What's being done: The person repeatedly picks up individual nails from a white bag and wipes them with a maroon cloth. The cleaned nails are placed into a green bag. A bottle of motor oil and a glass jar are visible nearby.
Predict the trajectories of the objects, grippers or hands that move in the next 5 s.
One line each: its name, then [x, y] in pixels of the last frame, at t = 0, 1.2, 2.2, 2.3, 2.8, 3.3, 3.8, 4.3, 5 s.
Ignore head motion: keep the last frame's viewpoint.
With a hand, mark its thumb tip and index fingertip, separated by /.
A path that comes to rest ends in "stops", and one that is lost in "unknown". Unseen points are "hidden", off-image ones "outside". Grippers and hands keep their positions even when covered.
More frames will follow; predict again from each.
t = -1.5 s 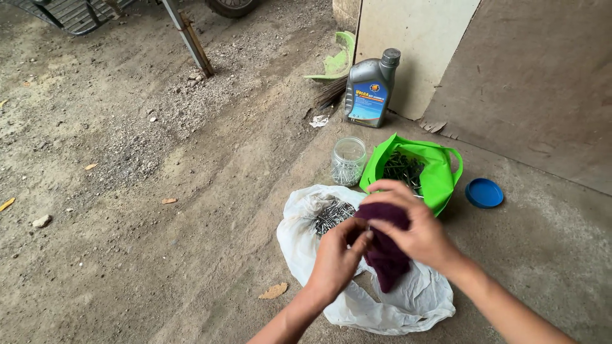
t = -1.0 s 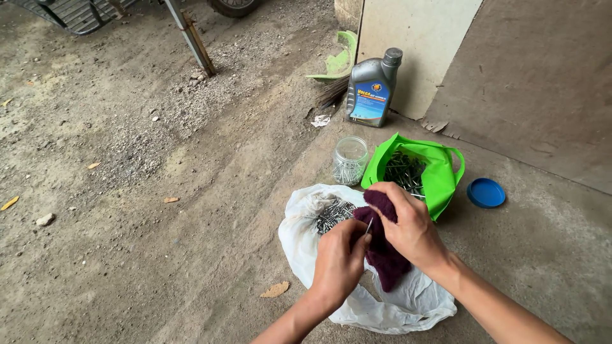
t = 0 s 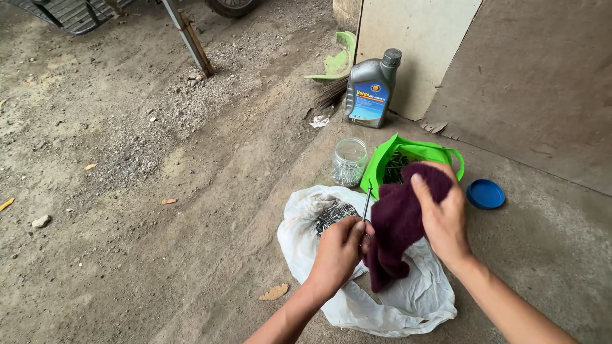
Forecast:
maroon cloth: [400, 222] [391, 229] [403, 274] [402, 268] [385, 240] [378, 249] [386, 242] [382, 252] [406, 240]
steel nail: [367, 204] [372, 211] [353, 214] [340, 201] [367, 213] [360, 225] [366, 215] [370, 205] [374, 209]
left hand: [364, 224]/[370, 236] [368, 228]/[373, 242] [345, 199]/[347, 202] [332, 195]/[335, 196] [360, 217]/[364, 214] [357, 218]/[363, 215] [360, 218]/[369, 225] [357, 223]/[366, 230] [360, 221]/[360, 219]
right hand: [411, 176]/[410, 169] [385, 196]/[384, 183] [376, 258]/[382, 265] [382, 239]/[382, 245] [375, 204]/[377, 191] [371, 227]/[367, 209] [375, 211]/[372, 195] [372, 226]/[367, 207] [410, 200]/[410, 188]

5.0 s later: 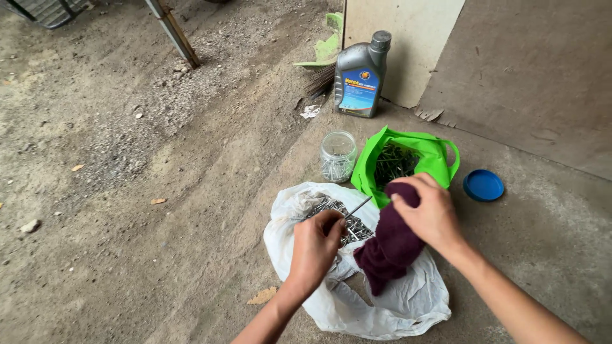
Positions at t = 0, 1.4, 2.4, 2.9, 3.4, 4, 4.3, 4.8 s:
maroon cloth: [392, 239] [388, 267] [389, 265] [397, 252] [366, 260] [369, 248] [363, 250] [377, 238]
steel nail: hidden hidden hidden hidden [350, 205] [351, 219] [343, 217] [356, 211]
left hand: [342, 221]/[343, 219] [331, 226]/[329, 223] [332, 230]/[331, 219] [333, 221]/[329, 229] [348, 231]/[352, 244] [344, 240]/[345, 251] [338, 233]/[341, 241] [344, 237]/[350, 234]
right hand: [396, 196]/[396, 183] [370, 246]/[365, 213] [378, 245]/[374, 226] [394, 225]/[390, 213] [355, 228]/[356, 211] [359, 205]/[355, 188] [351, 208]/[349, 195] [373, 186]/[376, 174]

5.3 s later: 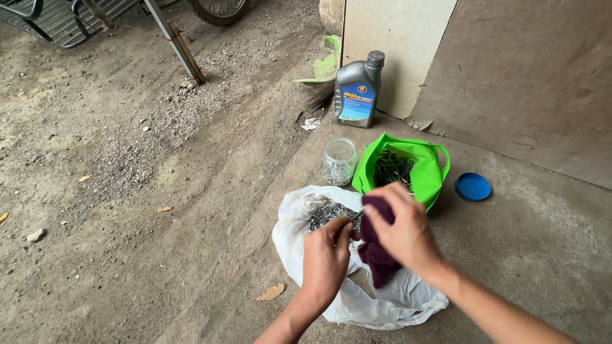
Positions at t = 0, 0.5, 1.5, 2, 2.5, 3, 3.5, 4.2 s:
maroon cloth: [379, 244] [363, 253] [384, 243] [379, 250] [373, 250] [372, 248] [384, 236] [394, 223]
steel nail: [357, 217] [350, 222] [380, 198] [364, 225] [365, 199] [355, 221] [363, 215] [373, 202]
left hand: [348, 227]/[352, 224] [348, 224]/[351, 221] [363, 226]/[367, 235] [342, 235]/[345, 231] [359, 228]/[363, 241] [357, 228]/[363, 237] [357, 233]/[364, 232] [361, 225]/[370, 227]
right hand: [364, 209]/[370, 199] [355, 227]/[356, 213] [373, 214]/[375, 220] [376, 231]/[380, 216] [361, 227]/[360, 212] [363, 219]/[363, 207] [374, 197]/[376, 185] [395, 186]/[399, 173]

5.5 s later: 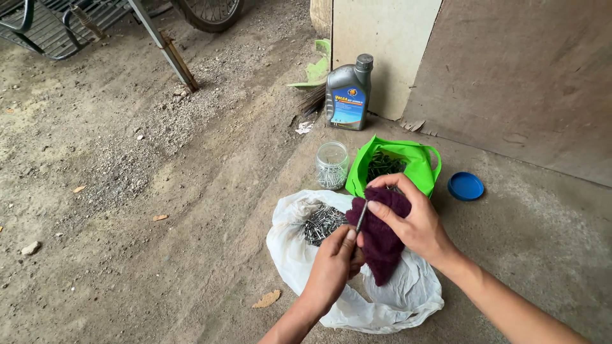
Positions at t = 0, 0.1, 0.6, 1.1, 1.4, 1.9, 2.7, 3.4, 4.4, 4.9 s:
maroon cloth: [382, 235] [380, 235] [394, 234] [381, 233] [377, 243] [382, 246] [380, 247] [368, 247] [392, 259] [391, 265]
steel nail: [361, 217] [362, 220] [376, 224] [367, 218] [359, 209] [360, 200] [360, 216] [363, 209] hidden hidden
left hand: [354, 231]/[360, 247] [359, 233]/[363, 248] [369, 235]/[376, 253] [363, 237]/[366, 243] [358, 236]/[361, 243] [358, 234]/[356, 239] [346, 229]/[347, 247] [351, 228]/[356, 236] [330, 209]/[340, 205] [326, 223]/[340, 211]
right hand: [373, 204]/[375, 189] [371, 203]/[377, 192] [391, 193]/[392, 186] [372, 194]/[386, 185] [359, 210]/[366, 201] [363, 223]/[357, 221] [380, 216]/[379, 202] [360, 226]/[362, 211] [387, 234]/[377, 216] [379, 235]/[371, 196]

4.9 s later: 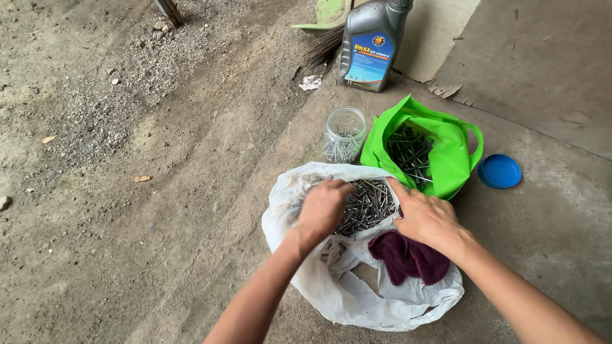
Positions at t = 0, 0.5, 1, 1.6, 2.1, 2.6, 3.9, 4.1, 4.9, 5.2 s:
maroon cloth: [409, 256] [411, 255] [395, 239] [393, 253] [395, 250] [401, 249] [393, 265] [398, 255] [418, 256] [379, 267]
steel nail: hidden hidden [340, 212] [369, 213] [372, 215] [386, 219] [383, 210] [383, 209] [384, 207] [363, 220]
left hand: [337, 203]/[354, 189] [363, 208]/[360, 199] [340, 205]/[346, 209] [361, 219]/[370, 217] [369, 229]/[374, 221] [381, 228]/[388, 241] [360, 241]/[365, 217] [363, 241]/[369, 218] [359, 219]/[360, 225] [368, 223]/[377, 228]
right hand: [399, 221]/[393, 175] [402, 221]/[391, 177] [384, 206]/[387, 186] [379, 212]/[376, 198] [388, 203]/[391, 187] [397, 208]/[399, 196] [380, 215]/[377, 216] [391, 211]/[386, 210] [419, 201]/[428, 185] [375, 228]/[380, 217]

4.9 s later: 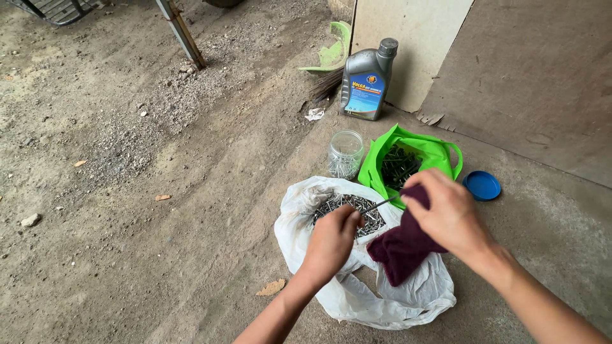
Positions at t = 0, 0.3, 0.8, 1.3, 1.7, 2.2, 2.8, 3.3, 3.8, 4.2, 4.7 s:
maroon cloth: [406, 241] [375, 248] [391, 241] [392, 239] [390, 254] [394, 251] [404, 246] [399, 233] [405, 230] [400, 248] [402, 245]
steel nail: [378, 204] [360, 218] [374, 212] [372, 209] [370, 215] [373, 219] [350, 213] [378, 206] [385, 206] hidden hidden
left hand: [357, 214]/[358, 221] [365, 220]/[372, 224] [369, 220]/[369, 228] [368, 222]/[369, 219] [362, 224]/[368, 221] [364, 214]/[367, 210] [349, 206]/[357, 205] [374, 225]/[375, 214] [376, 217]/[381, 219] [400, 159]/[389, 148] [349, 213]/[350, 209]
right hand: [405, 196]/[411, 183] [370, 217]/[374, 208] [381, 203]/[386, 194] [383, 198]/[388, 190] [378, 220]/[379, 203] [378, 230]/[381, 220] [394, 224]/[391, 215] [387, 198]/[387, 193] [416, 194]/[411, 190] [418, 220]/[412, 219] [420, 223]/[413, 213]

